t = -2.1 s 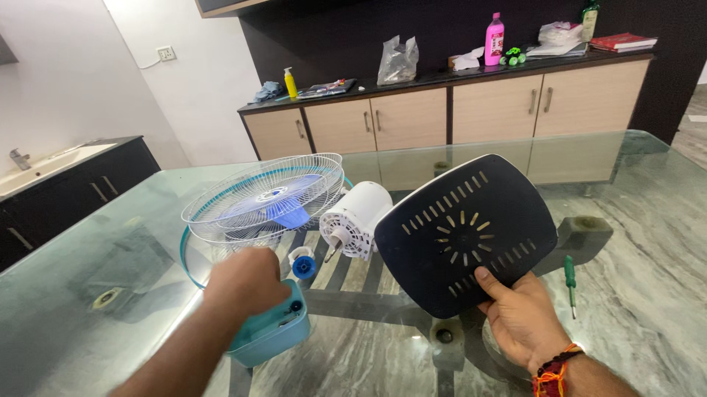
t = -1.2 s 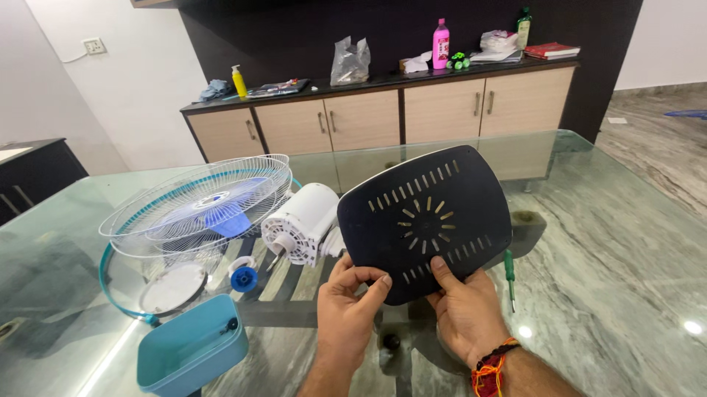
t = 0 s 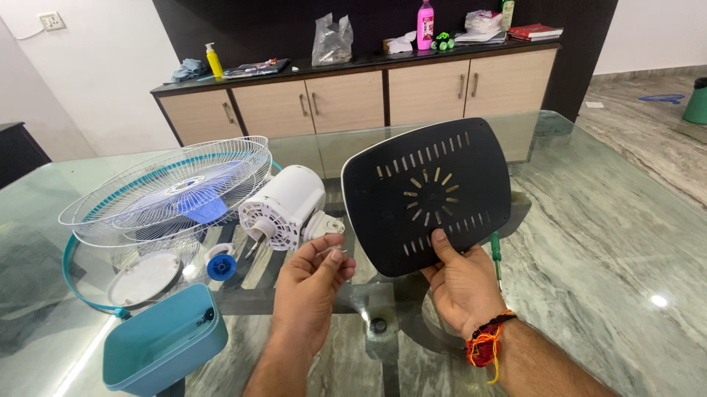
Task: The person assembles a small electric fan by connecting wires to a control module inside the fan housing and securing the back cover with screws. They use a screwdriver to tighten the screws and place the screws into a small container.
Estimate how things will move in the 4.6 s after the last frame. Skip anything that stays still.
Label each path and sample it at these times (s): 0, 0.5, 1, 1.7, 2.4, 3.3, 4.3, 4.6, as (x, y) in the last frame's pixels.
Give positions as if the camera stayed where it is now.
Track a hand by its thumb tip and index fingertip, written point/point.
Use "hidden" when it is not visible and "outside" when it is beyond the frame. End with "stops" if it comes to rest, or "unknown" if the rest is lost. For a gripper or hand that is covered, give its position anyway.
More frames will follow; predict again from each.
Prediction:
white fan base with black vented cover: (426, 196) (426, 197) (421, 196) (415, 199) (422, 198) (409, 190) (403, 182) (397, 179)
green screwdriver: (496, 256) (496, 256) (496, 256) (496, 256) (496, 256) (496, 256) (426, 264) (401, 293)
small silver screw: (342, 250) (362, 262) (382, 275) (379, 275) hidden (380, 269) (381, 260) (382, 261)
left hand: (337, 253)/(346, 244) (341, 260)/(353, 265) (382, 278)/(371, 276) (383, 279)/(370, 280) (385, 268)/(360, 247) (370, 249)/(375, 240) (368, 243)/(371, 235) (369, 242)/(369, 233)
right hand: (438, 230)/(435, 220) (438, 231)/(435, 220) (435, 230)/(431, 221) (430, 233)/(428, 225) (431, 232)/(431, 222) (436, 226)/(428, 237) (427, 275)/(432, 227) (407, 292)/(413, 269)

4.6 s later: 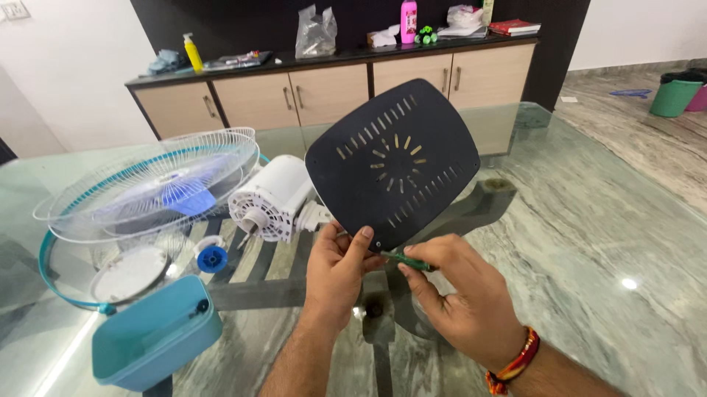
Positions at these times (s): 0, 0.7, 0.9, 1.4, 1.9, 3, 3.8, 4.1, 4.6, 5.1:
white fan base with black vented cover: (393, 164) (397, 165) (400, 165) (402, 166) (399, 167) (410, 174) (417, 189) (411, 184) stops
green screwdriver: (407, 260) (416, 257) (418, 254) (420, 253) hidden (433, 273) (433, 280) (432, 279) (430, 265) (427, 261)
small silver screw: (378, 245) (382, 244) (383, 244) (385, 245) hidden (388, 252) (390, 255) (385, 248) (387, 245) (387, 242)
left hand: (366, 226)/(365, 218) (369, 227)/(368, 220) (371, 228)/(369, 221) (373, 230)/(371, 223) (373, 229)/(370, 224) (377, 233)/(373, 226) (386, 240)/(376, 230) (383, 231)/(370, 223) (384, 228)/(372, 221) (384, 224)/(372, 219)
right hand: (405, 270)/(411, 247) (413, 265)/(419, 244) (413, 263)/(421, 243) (409, 261)/(406, 229) (404, 269)/(396, 245) (410, 268)/(413, 258) (411, 279)/(430, 279) (417, 274)/(431, 275) (420, 269)/(432, 269) (419, 265)/(429, 265)

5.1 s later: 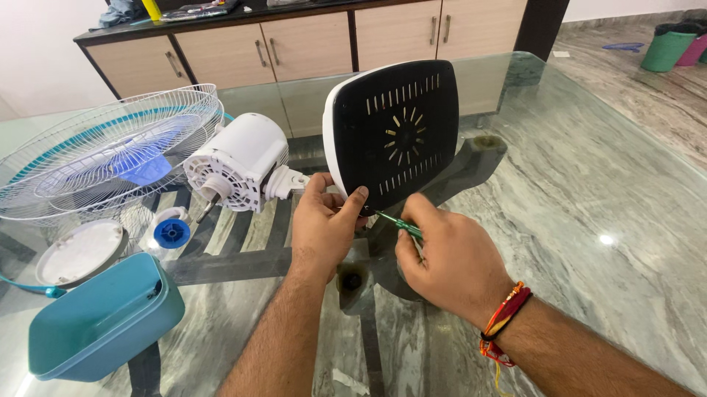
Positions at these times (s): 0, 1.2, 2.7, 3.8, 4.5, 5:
green screwdriver: (404, 226) (392, 219) (388, 221) (403, 226) (406, 222) (388, 216)
right hand: (400, 231)/(412, 232) (396, 217)/(413, 246) (394, 221)/(390, 239) (395, 230)/(400, 239) (401, 230)/(403, 227) (394, 225)/(396, 227)

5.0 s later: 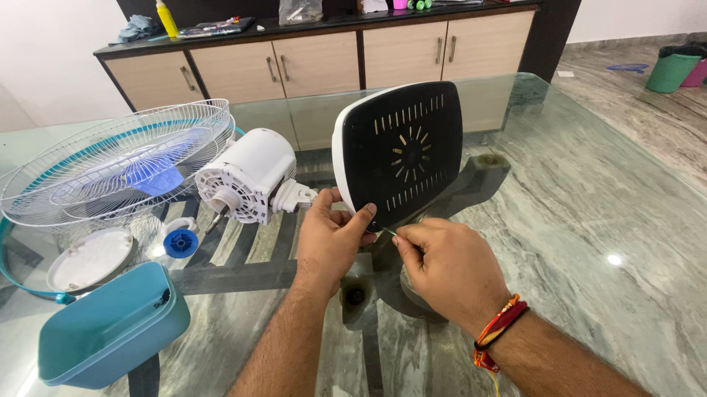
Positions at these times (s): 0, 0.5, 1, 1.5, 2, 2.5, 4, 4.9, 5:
green screwdriver: (393, 234) (388, 231) (388, 230) (387, 230) (386, 230) (394, 236) (387, 238) (413, 219) (409, 219)
left hand: (372, 206)/(358, 198) (371, 205)/(358, 196) (369, 203)/(357, 196) (367, 203)/(355, 197) (367, 202)/(354, 196) (364, 202)/(351, 197) (361, 202)/(348, 197) (335, 212)/(322, 176) (336, 213)/(318, 186)
right hand: (399, 242)/(401, 245) (396, 232)/(402, 248) (396, 237)/(404, 241) (395, 241)/(404, 243) (393, 226)/(395, 243) (393, 228)/(387, 236) (387, 229)/(383, 233) (414, 229)/(408, 220) (413, 230)/(406, 218)

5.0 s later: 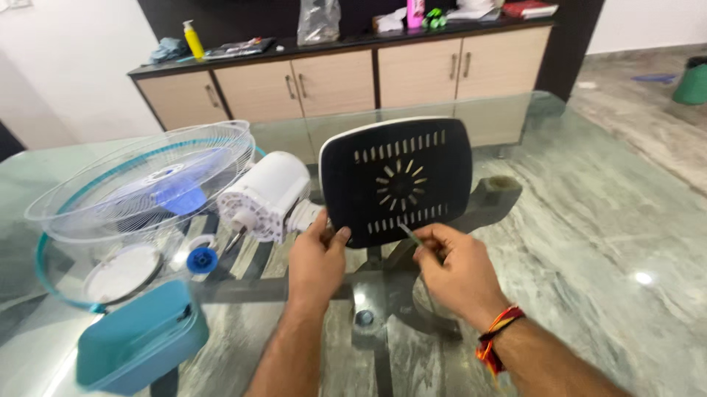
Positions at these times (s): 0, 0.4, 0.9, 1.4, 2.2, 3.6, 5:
green screwdriver: (415, 238) (401, 245) (393, 246) (394, 253) (394, 254) (399, 247) (436, 218)
black rubber foot: (187, 312) (187, 312) (187, 312) hidden hidden hidden (422, 248)
teal plastic container: (141, 337) (141, 337) (141, 337) (141, 337) (174, 326) (183, 320) (171, 309)
left hand: (346, 231)/(329, 205) (291, 250)/(268, 227) (159, 315)/(166, 299) (192, 301)/(170, 297) (196, 300)/(200, 277) (211, 298)/(215, 286) (419, 253)/(420, 250)
right hand: (419, 249)/(413, 237) (410, 256)/(401, 244) (404, 257)/(394, 247) (405, 261)/(395, 252) (405, 261)/(394, 253) (410, 253)/(399, 246) (423, 236)/(417, 242)

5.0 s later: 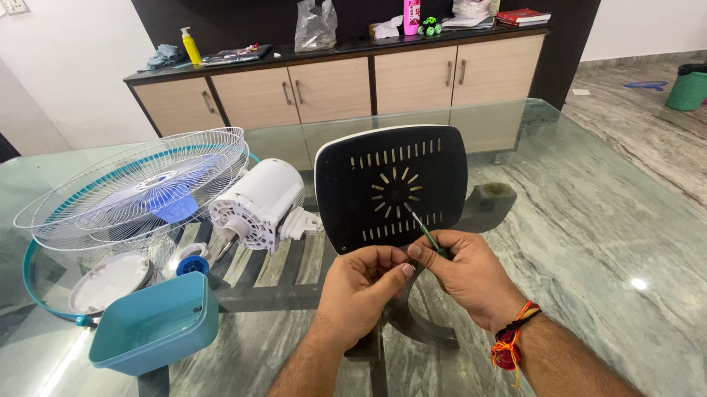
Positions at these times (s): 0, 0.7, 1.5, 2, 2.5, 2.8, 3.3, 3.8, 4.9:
white fan base with black vented cover: (391, 190) (391, 190) (397, 188) (398, 177) (374, 161) (356, 146) (362, 148) (384, 150) (464, 158)
green screwdriver: (426, 232) (422, 239) (505, 209) (460, 236) (439, 245) (414, 252) (424, 247) (430, 245) (424, 249)
small silver screw: (342, 248) hidden hidden (323, 184) (288, 149) (263, 148) (268, 158) (303, 145) hidden
black rubber foot: (411, 262) (406, 262) (479, 214) (445, 253) (414, 260) (395, 259) (402, 251) (407, 250) hidden
left hand: (409, 268)/(410, 264) (399, 265)/(402, 255) (345, 243)/(330, 228) (376, 237)/(345, 198) (360, 226)/(362, 219) (366, 228)/(350, 208) (374, 235)/(355, 212) (387, 239)/(370, 223) (391, 245)/(392, 224)
right hand: (413, 249)/(408, 256) (417, 254)/(408, 254) (481, 218)/(480, 213) (445, 258)/(441, 254) (417, 264)/(407, 256) (402, 267)/(394, 255) (405, 261)/(399, 247) (413, 258)/(407, 246) (409, 258)/(399, 248)

